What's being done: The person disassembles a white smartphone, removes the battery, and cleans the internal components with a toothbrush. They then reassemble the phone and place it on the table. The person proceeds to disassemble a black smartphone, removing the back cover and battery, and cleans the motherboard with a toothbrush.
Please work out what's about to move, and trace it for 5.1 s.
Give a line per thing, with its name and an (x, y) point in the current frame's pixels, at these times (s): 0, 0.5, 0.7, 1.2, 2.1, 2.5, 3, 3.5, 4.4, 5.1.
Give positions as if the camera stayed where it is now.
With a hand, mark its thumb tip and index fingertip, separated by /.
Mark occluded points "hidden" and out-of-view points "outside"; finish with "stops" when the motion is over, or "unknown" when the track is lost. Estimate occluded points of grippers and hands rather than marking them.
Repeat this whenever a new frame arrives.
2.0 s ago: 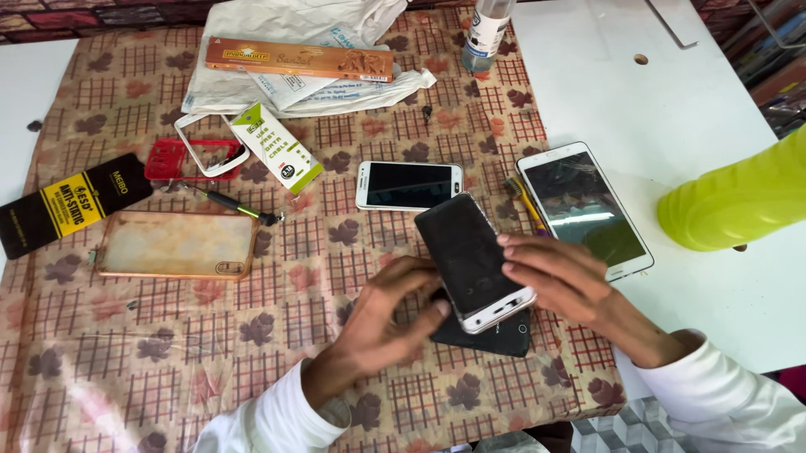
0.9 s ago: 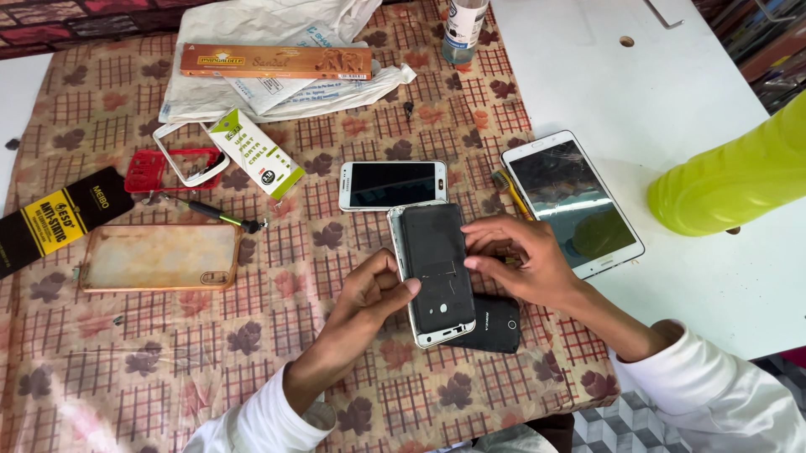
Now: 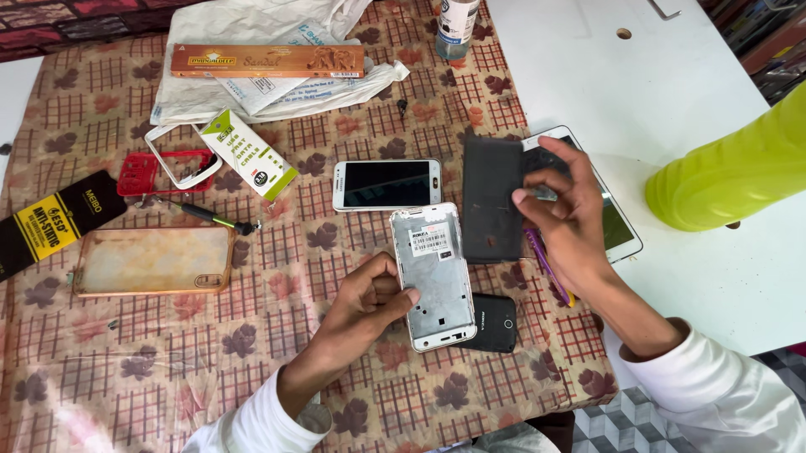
white smartphone frame: (432, 277) (435, 279) (435, 279) (436, 281) (432, 287) (433, 286) (431, 288) (420, 291) (401, 260) (431, 284)
flat black phone panel: (492, 199) (491, 196) (488, 186) (471, 186) (463, 190) stops
yellow and purple toothbrush: (542, 254) (542, 254) (542, 254) (542, 254) (542, 254) (511, 191) (527, 242) (523, 261) (511, 231) (496, 265)
white barcode label: (431, 240) (434, 243) (433, 244) (435, 246) (427, 249) (430, 248) (432, 250) (430, 256) (403, 226) (429, 284)
left hand: (415, 294)/(407, 291) (416, 297)/(408, 295) (417, 297)/(407, 296) (417, 296)/(408, 299) (418, 298)/(410, 299) (414, 298)/(407, 300) (414, 295)/(407, 298) (401, 297)/(390, 300) (346, 214)/(421, 205) (396, 230)/(448, 211)
right hand: (517, 200)/(537, 151) (512, 205)/(523, 167) (503, 212)/(511, 176) (486, 226)/(489, 181) (517, 222)/(520, 203) (516, 221)/(521, 206) (516, 224)/(529, 224) (522, 209)/(524, 199) (494, 234)/(467, 212) (467, 299)/(444, 281)

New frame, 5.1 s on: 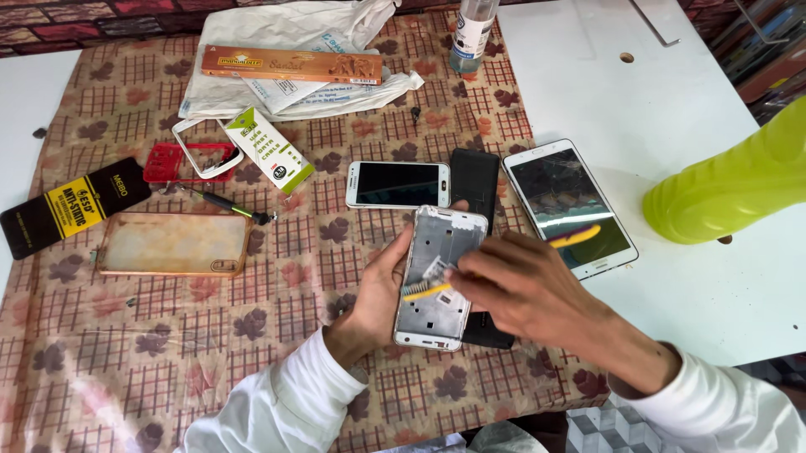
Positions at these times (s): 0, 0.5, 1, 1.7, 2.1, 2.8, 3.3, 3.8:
white smartphone frame: (440, 278) (433, 275) (430, 267) (420, 262) (419, 262) (441, 283) (447, 294) (420, 264)
yellow and purple toothbrush: (504, 262) (514, 207) (488, 258) (552, 212) (531, 201) (498, 254) (523, 259) (482, 355)
white barcode label: (440, 276) (445, 264) (441, 251) (485, 222) (514, 204) stops
left hand: (409, 224)/(459, 210) (400, 217)/(470, 230) (395, 221)/(438, 223) (373, 215)/(451, 230) (371, 215)/(448, 219) (407, 233)/(458, 210) (416, 238)/(472, 225) (364, 220)/(419, 189)
right hand: (474, 294)/(453, 275) (496, 225)/(473, 210) (455, 277)/(444, 245) (518, 213)/(516, 195) (511, 210)/(500, 187) (501, 256)/(488, 251) (518, 261)/(508, 258) (477, 366)/(468, 357)

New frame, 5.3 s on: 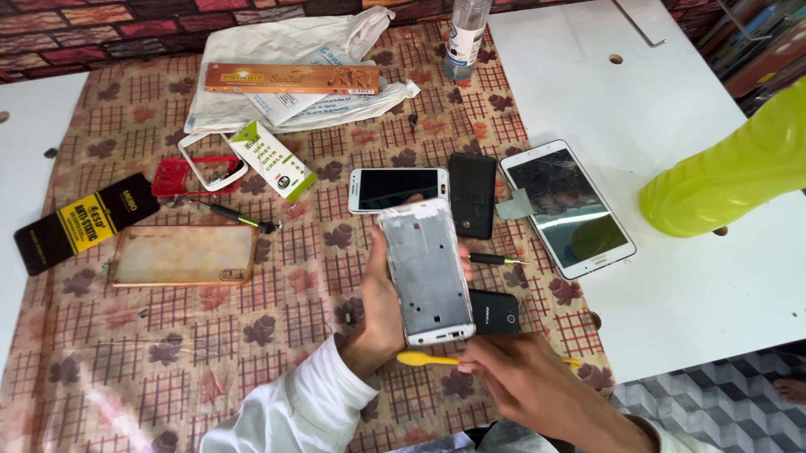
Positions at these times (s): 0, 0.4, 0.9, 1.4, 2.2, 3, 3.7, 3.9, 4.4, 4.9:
white smartphone frame: (426, 272) (417, 265) (435, 275) (442, 280) (442, 285) (441, 274) (456, 320) (456, 315) (433, 282) (420, 272)
yellow and purple toothbrush: (489, 361) (546, 332) (535, 308) (527, 306) (544, 280) (533, 307) (525, 271) (540, 276) (516, 329) (478, 361)
left hand: (368, 227)/(434, 210) (360, 218)/(440, 224) (380, 225)/(461, 232) (397, 229)/(470, 242) (404, 228)/(472, 246) (424, 244)/(456, 230) (426, 248)/(500, 280) (424, 248)/(504, 282) (383, 227)/(466, 238) (357, 226)/(447, 235)
right hand: (492, 373)/(479, 370) (534, 335)/(534, 330) (528, 311)/(521, 301) (528, 309)/(514, 307) (533, 284)/(525, 277) (523, 309)/(523, 301) (517, 273)/(502, 264) (538, 275)/(530, 270) (512, 329)/(499, 327) (474, 369)/(464, 360)

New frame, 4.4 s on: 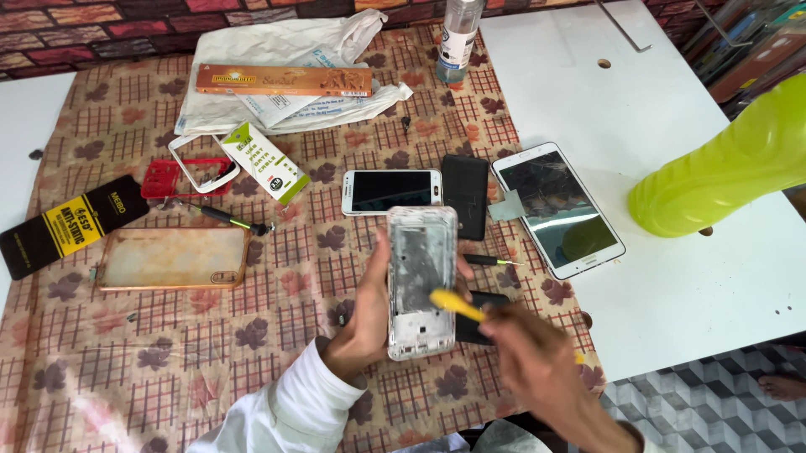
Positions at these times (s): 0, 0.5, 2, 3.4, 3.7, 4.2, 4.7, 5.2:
white smartphone frame: (422, 282) (409, 273) (346, 226) (305, 251) stops
yellow and purple toothbrush: (506, 328) (470, 360) (549, 280) (515, 225) stops
small black phone: (474, 322) (474, 322) (474, 322) (456, 318) (469, 264) (450, 222) (440, 219) (430, 227)
left hand: (374, 229)/(456, 239) (348, 229)/(438, 236) (350, 188)/(372, 190) (358, 223)/(357, 211) (441, 281)/(443, 230) (409, 244)/(412, 227) (431, 248)/(417, 225) (419, 235)/(410, 223)
right hand: (504, 329)/(491, 327) (467, 370)/(456, 360) (523, 279)/(522, 269) (457, 341)/(449, 297) (478, 262)/(456, 256) (475, 282)/(451, 246) (473, 282)/(453, 254) (467, 274)/(455, 260)

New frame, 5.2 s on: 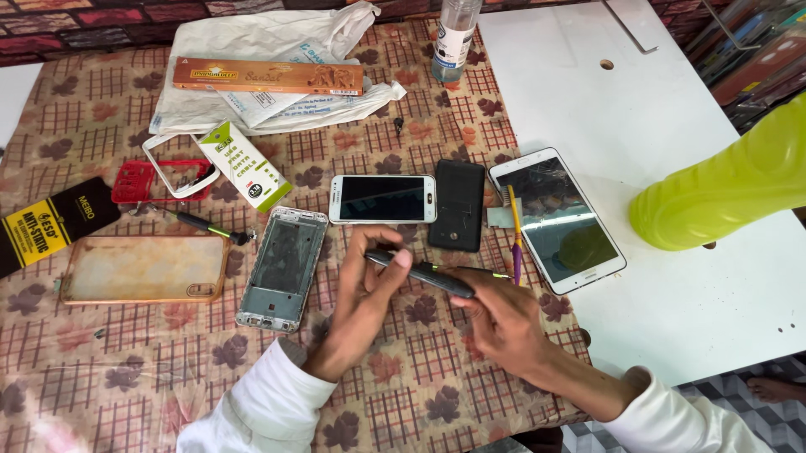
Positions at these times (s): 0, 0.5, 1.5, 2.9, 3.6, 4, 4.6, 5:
small black phone: (421, 273) (401, 307) (404, 318) (409, 318) (402, 311) (372, 289) (364, 284) (378, 293)
black back cover with logo: hidden (408, 322) (411, 329) (414, 334) (422, 380) (434, 396) (434, 363) (437, 356)
left hand: (409, 253)/(400, 238) (352, 248)/(410, 252) (371, 261)/(406, 265) (378, 253)/(417, 262) (374, 244)/(412, 264) (342, 237)/(368, 243) (321, 240)/(351, 235) (335, 239)/(368, 243)
right hand: (459, 289)/(447, 274) (419, 364)/(402, 304) (412, 371)/(407, 350) (420, 386)/(393, 319) (430, 427)/(385, 367) (448, 448)/(398, 400) (471, 405)/(410, 378) (439, 364)/(437, 332)

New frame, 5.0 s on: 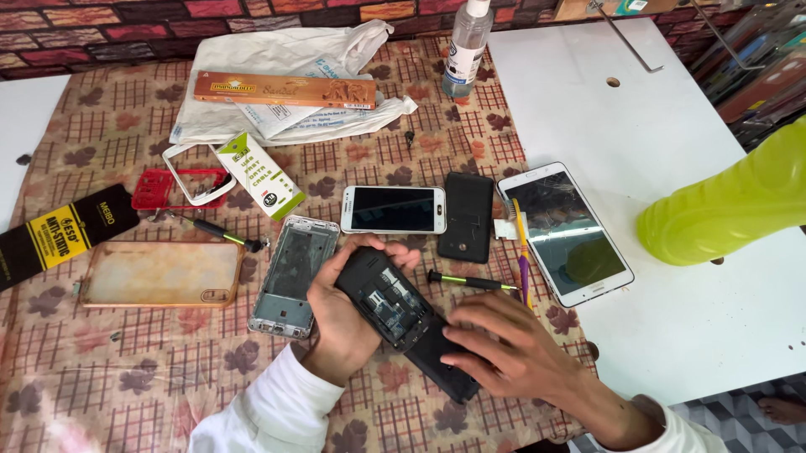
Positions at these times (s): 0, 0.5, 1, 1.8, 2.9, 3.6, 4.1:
small black phone: (384, 297) (406, 306) (416, 320) (432, 288) (457, 305) (451, 295) (434, 279)
left hand: (343, 242)/(375, 247) (360, 242)/(406, 251) (376, 251)/(427, 270) (412, 258)/(418, 224) (472, 341)/(463, 274) (452, 311)/(444, 251) (409, 260)/(419, 239)
right hand: (443, 369)/(442, 336) (444, 355)/(437, 336) (433, 384)/(437, 358) (459, 351)/(468, 318) (473, 343)/(478, 334) (464, 339)/(469, 310) (476, 312)/(487, 297)

